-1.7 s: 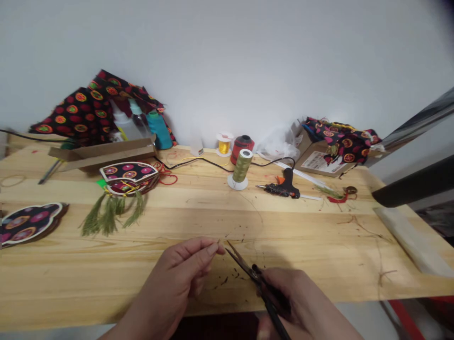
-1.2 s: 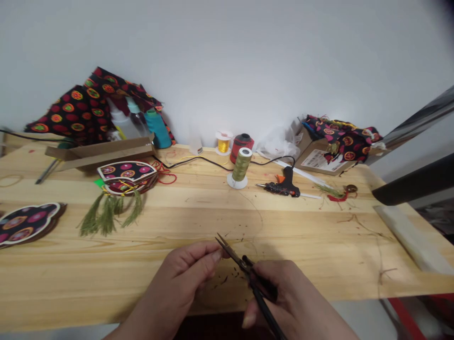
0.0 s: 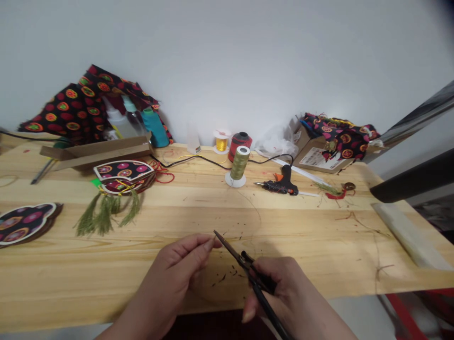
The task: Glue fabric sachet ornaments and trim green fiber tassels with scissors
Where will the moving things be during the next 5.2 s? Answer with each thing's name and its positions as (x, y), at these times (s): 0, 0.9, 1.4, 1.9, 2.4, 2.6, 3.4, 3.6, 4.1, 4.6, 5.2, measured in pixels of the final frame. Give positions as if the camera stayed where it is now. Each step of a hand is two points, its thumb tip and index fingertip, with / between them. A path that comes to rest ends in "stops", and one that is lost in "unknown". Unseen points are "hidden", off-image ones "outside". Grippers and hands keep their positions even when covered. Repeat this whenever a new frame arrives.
black-handled scissors: (253, 274) (296, 241) (318, 239) stops
green thread strands: (215, 238) (210, 227) (208, 225) (219, 233) (223, 236) (227, 241) (229, 248) (228, 248) (230, 248) (233, 245) (236, 252)
left hand: (217, 241)/(221, 246) (215, 230)/(216, 236) (212, 229)/(214, 234) (222, 233)/(226, 238) (227, 237)/(231, 251) (231, 239)/(236, 255) (232, 245)/(237, 264) (231, 247)/(233, 272) (232, 246)/(228, 272) (232, 247)/(232, 270) (234, 252)/(227, 284)
right hand: (255, 295)/(243, 318) (288, 251)/(298, 259) (322, 239)/(324, 245) (227, 252)/(230, 243) (230, 254)/(229, 264) (233, 247)/(232, 256) (235, 248)/(237, 263) (235, 246)/(237, 258) (238, 244)/(237, 255) (241, 240)/(238, 242) (234, 257)/(234, 247)

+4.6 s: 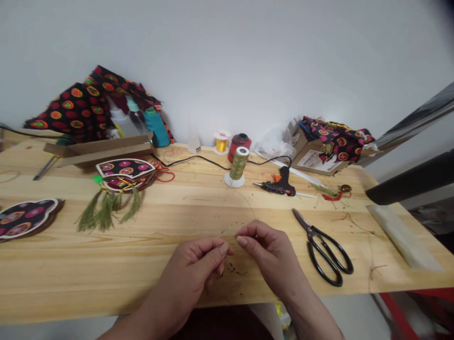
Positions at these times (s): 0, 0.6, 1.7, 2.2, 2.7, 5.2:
green thread strands: (231, 242) (234, 249) (231, 252) (232, 247) (241, 244) (217, 239)
left hand: (230, 243)/(229, 265) (232, 249)/(225, 279) (233, 252)/(226, 278) (231, 249)/(234, 270) (230, 254)/(239, 261) (224, 238)/(223, 246)
right hand: (239, 237)/(236, 240) (232, 253)/(232, 244) (229, 253)/(234, 252) (233, 243)/(238, 246) (249, 232)/(253, 237) outside

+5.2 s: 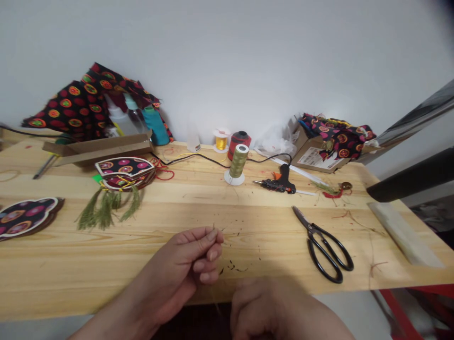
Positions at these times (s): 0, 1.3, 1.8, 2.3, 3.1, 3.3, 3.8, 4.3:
black-handled scissors: (316, 236) (277, 264) (246, 258) (243, 256) (258, 262) (298, 243) (307, 240) (307, 240)
green thread strands: (216, 236) (212, 236) (212, 239) (215, 243) (209, 233) (205, 229) (204, 229) (199, 233)
left hand: (223, 236)/(223, 244) (215, 236)/(222, 244) (218, 239)/(226, 246) (222, 244)/(232, 246) (213, 235)/(217, 245) (209, 231)/(213, 241) (208, 231)/(213, 241) (204, 233)/(207, 244)
right hand: outside (274, 287)/(280, 274) (258, 292)/(251, 289) (250, 282)/(248, 289) (263, 291)/(270, 287) (304, 259)/(303, 260) (281, 233)/(271, 230) (232, 234)/(229, 239)

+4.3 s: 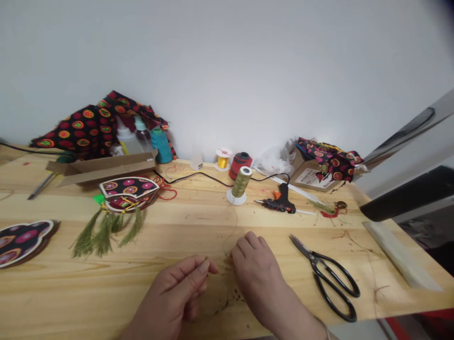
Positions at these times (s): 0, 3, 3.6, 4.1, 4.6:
green thread strands: (208, 260) hidden (210, 270) (231, 273) (234, 288)
right hand: (237, 258)/(234, 264) (297, 91)/(289, 106) (283, 241)/(284, 259) (265, 266)/(262, 281) (257, 307)/(249, 308)

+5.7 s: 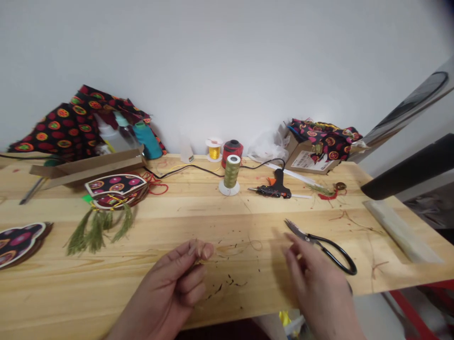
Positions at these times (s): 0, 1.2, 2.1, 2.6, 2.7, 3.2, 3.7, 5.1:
green thread strands: (201, 255) (217, 252) (216, 255) (216, 255) (217, 255) (221, 252) (224, 257) (228, 258)
left hand: (205, 246)/(202, 254) (218, 243)/(221, 251) (221, 245)/(228, 247) (220, 245)/(228, 245) (220, 245)/(228, 244) (222, 248)/(228, 249) (229, 256)/(231, 286) (232, 258)/(234, 281)
right hand: (285, 249)/(279, 238) (226, 259)/(222, 266) (223, 263)/(215, 269) (222, 262)/(213, 267) (223, 263)/(214, 268) (230, 255)/(224, 254) (224, 256)/(226, 264) (227, 254)/(232, 262)

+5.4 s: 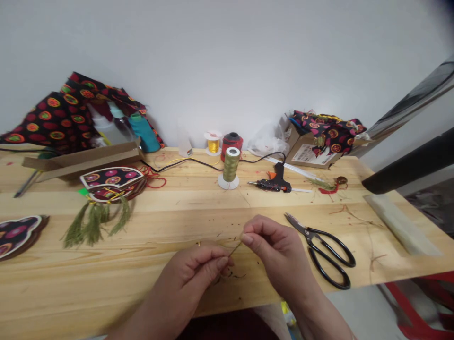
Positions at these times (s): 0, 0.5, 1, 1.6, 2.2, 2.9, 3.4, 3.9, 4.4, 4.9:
black-handled scissors: (314, 239) (314, 239) (314, 239) (314, 239) (314, 239) (314, 239) (314, 239) (314, 239) (310, 241) (258, 276)
green thread strands: (235, 249) (250, 233) (226, 239) (221, 254) (212, 257) (210, 246) (208, 243) (208, 245) (209, 242) (205, 239)
left hand: (229, 256)/(234, 273) (207, 226)/(217, 228) (193, 258)/(194, 257) (233, 271)/(224, 290) (221, 253)/(222, 267) (215, 249)/(221, 257) (213, 246)/(216, 257) (211, 242)/(217, 255) (213, 241)/(221, 254) (208, 240)/(217, 252)
right hand: (242, 235)/(245, 245) (284, 225)/(287, 235) (247, 239)/(244, 249) (231, 284)/(228, 300) outside outside (248, 295)/(244, 302) (319, 244)/(317, 236) (320, 251)/(316, 240) (261, 301)/(249, 284)

